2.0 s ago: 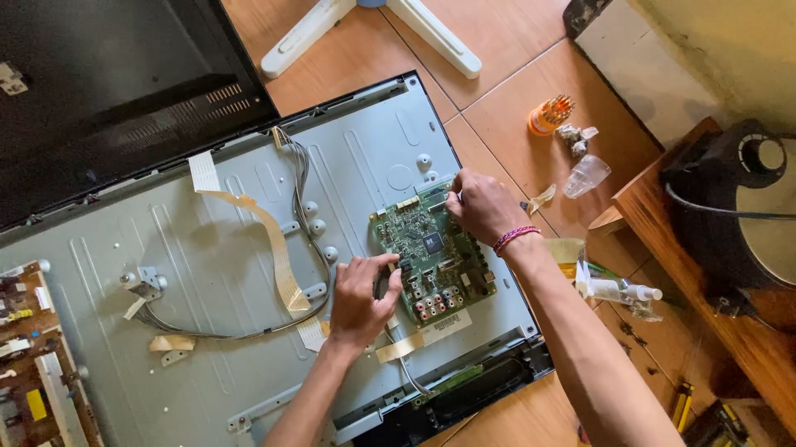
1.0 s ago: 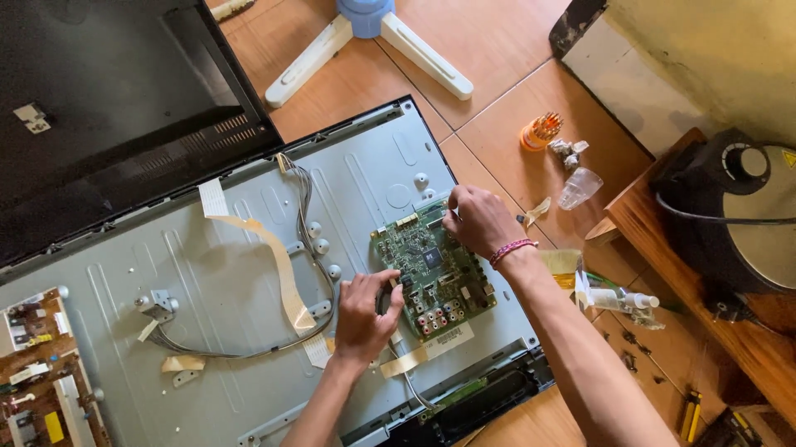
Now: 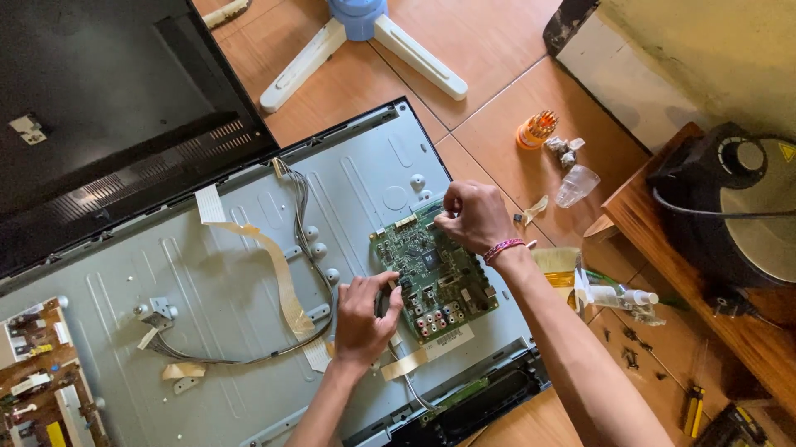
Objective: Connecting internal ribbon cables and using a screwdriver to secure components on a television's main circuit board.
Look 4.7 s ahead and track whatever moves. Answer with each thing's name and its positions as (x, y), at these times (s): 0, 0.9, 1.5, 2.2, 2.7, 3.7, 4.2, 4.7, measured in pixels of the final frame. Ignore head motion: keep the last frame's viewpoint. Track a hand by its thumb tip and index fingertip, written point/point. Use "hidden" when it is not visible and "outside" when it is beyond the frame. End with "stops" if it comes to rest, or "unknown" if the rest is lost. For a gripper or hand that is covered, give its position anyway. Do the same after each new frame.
small dark screw: hidden hidden (638, 358) (638, 358) (638, 358) (647, 367) (617, 347) (500, 256)
green main circuit board: (433, 273) (427, 271) (415, 251) (417, 255) (417, 257) (420, 257) (424, 261) (419, 269)
left hand: (398, 288)/(397, 274) (396, 290)/(396, 278) (380, 278)/(380, 262) (385, 281)/(385, 263) (385, 282)/(387, 264) (387, 282)/(386, 264) (391, 285)/(390, 268) (384, 290)/(385, 276)
right hand: (445, 213)/(448, 210) (476, 248)/(478, 238) (627, 386)/(628, 378) (634, 400)/(640, 391) (629, 401)/(635, 392) (641, 377)/(649, 373) (615, 355)/(623, 348) (501, 269)/(506, 256)

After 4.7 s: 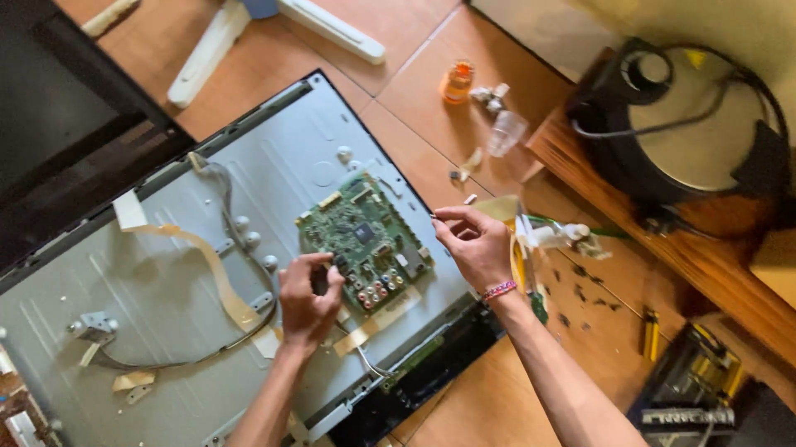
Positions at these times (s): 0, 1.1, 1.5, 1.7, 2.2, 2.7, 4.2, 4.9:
small dark screw: (433, 216) (359, 180) (363, 178) (363, 180) (358, 178) (368, 182) stops
left hand: (333, 272)/(330, 258) (327, 266)/(324, 253) (354, 289)/(328, 247) (365, 306)/(331, 252) stops
right hand: (435, 229)/(437, 214) (368, 180)/(356, 178) (369, 182)/(360, 178) (370, 184)/(361, 178) (367, 182)/(355, 176) (377, 186)/(364, 178) (368, 182)/(365, 177) (370, 183)/(368, 178)

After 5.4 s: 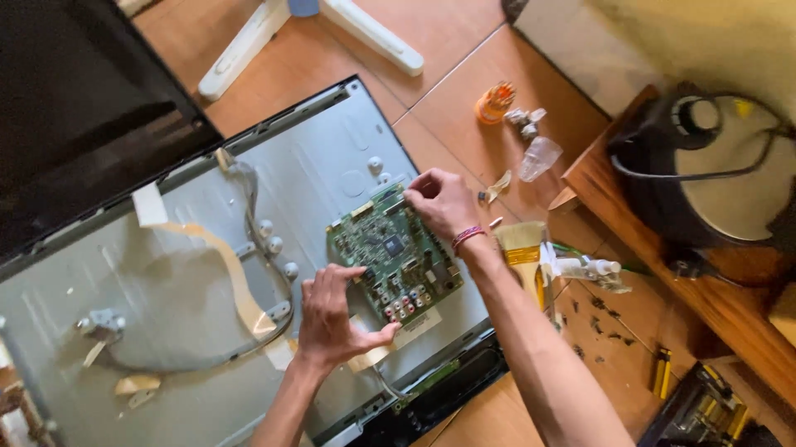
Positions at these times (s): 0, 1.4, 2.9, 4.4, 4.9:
small red-handled screwdriver: hidden hidden (594, 394) (612, 391) (507, 289)
right hand: (407, 198)/(407, 191) (409, 197)/(407, 194) (478, 264)/(472, 258) (605, 363)/(603, 358) (479, 265)/(470, 259)

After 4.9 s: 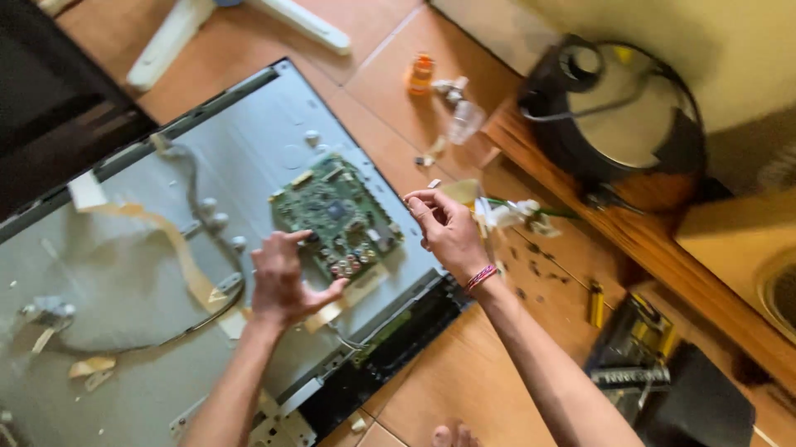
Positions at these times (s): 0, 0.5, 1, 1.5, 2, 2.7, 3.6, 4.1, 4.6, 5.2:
small red-handled screwdriver: (435, 215) (364, 167) (354, 167) hidden hidden hidden hidden hidden (350, 161) (339, 152)
right hand: (414, 202)/(407, 200) (359, 171)/(351, 159) (354, 171)/(344, 160) (354, 157)/(347, 162) (352, 160)/(342, 142) (323, 150)/(353, 147) (320, 144)/(355, 152) (332, 139)/(351, 148) (359, 167)/(354, 162) (346, 164)/(351, 162)

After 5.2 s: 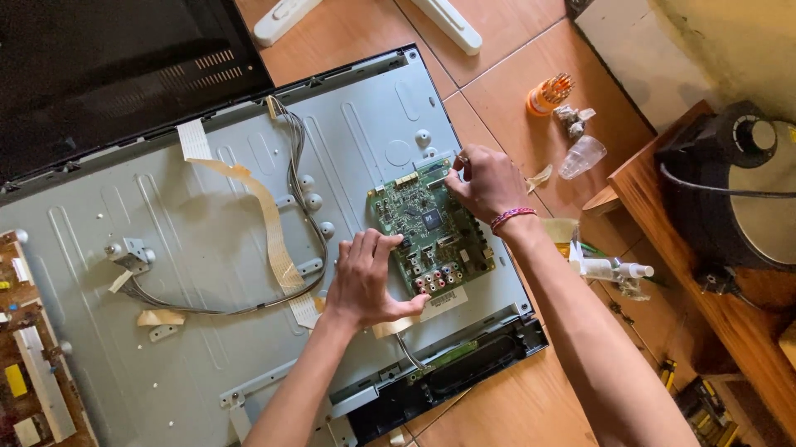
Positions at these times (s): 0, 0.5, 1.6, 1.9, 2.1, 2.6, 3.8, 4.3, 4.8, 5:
small red-handled screwdriver: (461, 163) (454, 162) (450, 157) (448, 159) (442, 163) (456, 160) (456, 159) (483, 157) (461, 162) (462, 164)
right hand: (456, 173)/(461, 171) (453, 174)/(459, 170) (452, 171)/(455, 170) (449, 169)/(455, 169) (445, 172)/(446, 167) (448, 166)/(453, 171) (448, 175)/(445, 168) (458, 171)/(459, 162) (452, 174)/(456, 176) (454, 176)/(456, 176)

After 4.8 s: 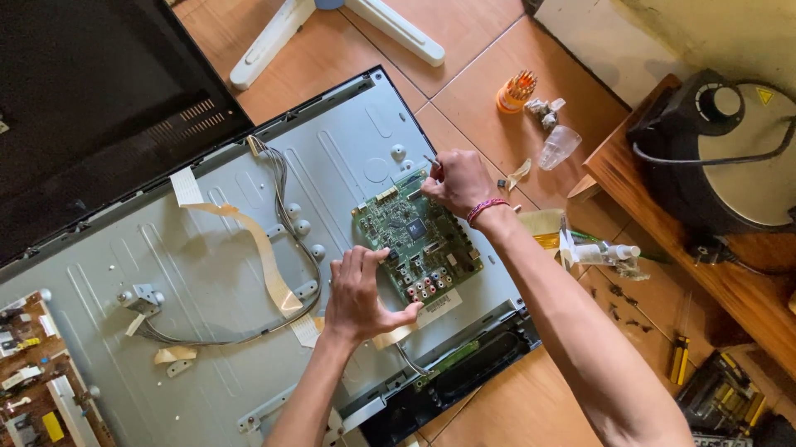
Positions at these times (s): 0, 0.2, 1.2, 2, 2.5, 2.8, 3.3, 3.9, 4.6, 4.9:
small red-handled screwdriver: (437, 168) (438, 169) (438, 163) (433, 166) (431, 167) (438, 168) (460, 187) (609, 321) (633, 384) (637, 387)
right hand: (430, 180)/(434, 181) (432, 182)/(434, 181) (427, 180)/(427, 179) (428, 180)/(422, 174) (427, 180)/(422, 173) (428, 178)/(428, 178) (440, 188)/(438, 185) (591, 308)/(584, 308) (614, 367)/(614, 360) (614, 367)/(616, 364)

